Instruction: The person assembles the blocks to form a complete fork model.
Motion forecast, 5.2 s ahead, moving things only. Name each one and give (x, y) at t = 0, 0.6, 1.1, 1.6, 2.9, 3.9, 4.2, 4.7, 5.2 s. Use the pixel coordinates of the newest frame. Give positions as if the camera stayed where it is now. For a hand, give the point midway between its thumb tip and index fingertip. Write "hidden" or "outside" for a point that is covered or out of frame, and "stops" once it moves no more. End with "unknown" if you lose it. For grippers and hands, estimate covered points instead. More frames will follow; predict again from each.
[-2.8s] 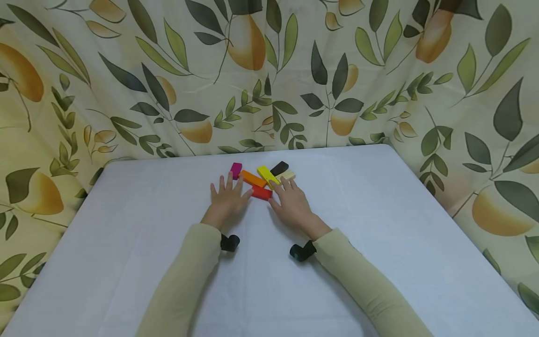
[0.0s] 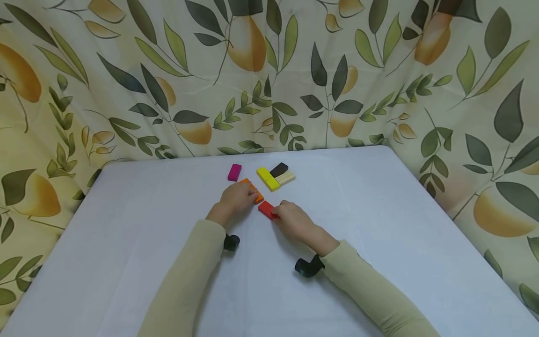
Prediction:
red block: (269, 211) (269, 212) (269, 213) (269, 215) (269, 218) (268, 224) (267, 225) (266, 228) (266, 230)
orange block: (253, 191) (253, 192) (253, 192) (253, 193) (255, 195) (255, 198) stops
right hand: (282, 218) (281, 221) (279, 212) (280, 216) (280, 219) (279, 225) (279, 227) (278, 229) (277, 231)

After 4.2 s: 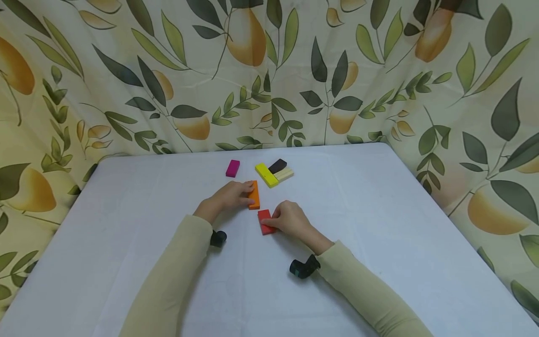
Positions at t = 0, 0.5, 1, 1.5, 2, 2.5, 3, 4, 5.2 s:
red block: (266, 222) (265, 224) (264, 226) (262, 228) (260, 230) (257, 232) (253, 229) stops
right hand: (277, 224) (277, 226) (276, 228) (275, 229) (272, 232) (270, 232) (267, 231) stops

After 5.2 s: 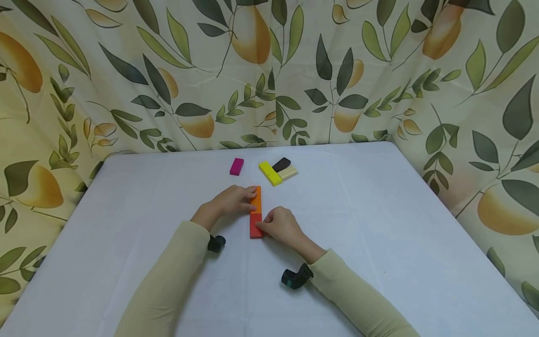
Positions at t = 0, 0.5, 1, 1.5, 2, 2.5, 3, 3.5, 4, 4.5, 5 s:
right hand: (269, 228) (269, 227) (270, 227) (270, 227) (270, 228) (269, 227) (269, 227) (270, 224) (271, 211) (273, 199) (279, 193)

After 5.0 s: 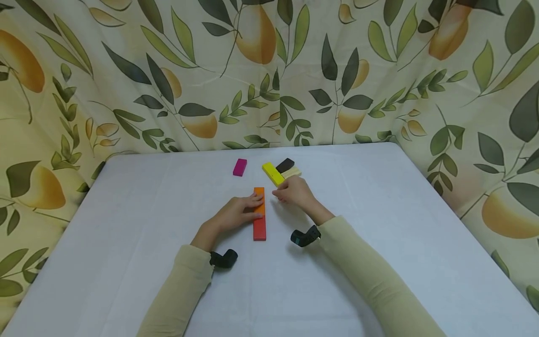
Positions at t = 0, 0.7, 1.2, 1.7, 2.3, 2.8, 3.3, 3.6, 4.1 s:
yellow block: (274, 174) (274, 174) (273, 174) (273, 174) (271, 175) (269, 177) (264, 180) stops
right hand: (283, 194) (288, 185) (289, 181) (289, 183) (289, 185) (287, 188) (283, 189) stops

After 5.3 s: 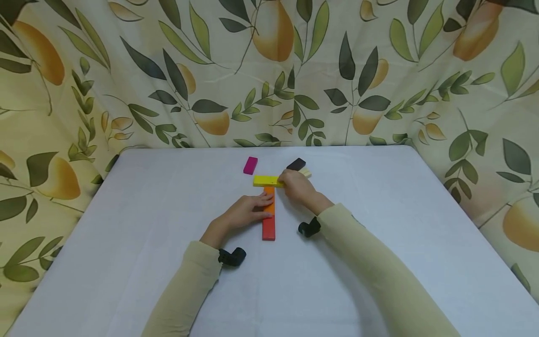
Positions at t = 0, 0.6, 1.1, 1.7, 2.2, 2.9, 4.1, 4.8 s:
left hand: (283, 207) (283, 207) (283, 207) (283, 207) (283, 205) (283, 193) stops
right hand: (290, 183) (291, 184) (292, 184) (291, 184) (291, 185) (301, 176) (305, 183) (304, 181)

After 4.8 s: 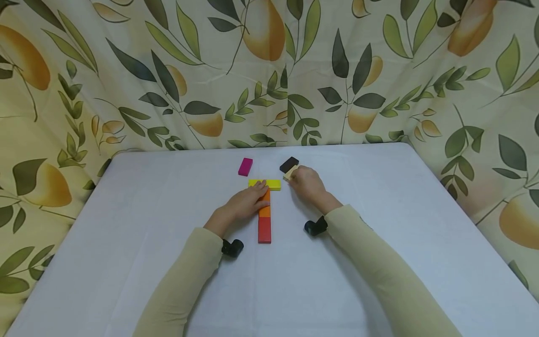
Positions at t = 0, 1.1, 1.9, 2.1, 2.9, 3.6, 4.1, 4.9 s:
cream block: (290, 173) (287, 171) (285, 171) (284, 171) (281, 171) (279, 171) stops
dark brown block: (289, 165) (284, 163) (281, 162) stops
right hand: (300, 181) (297, 179) (295, 179) (295, 179) (292, 180) stops

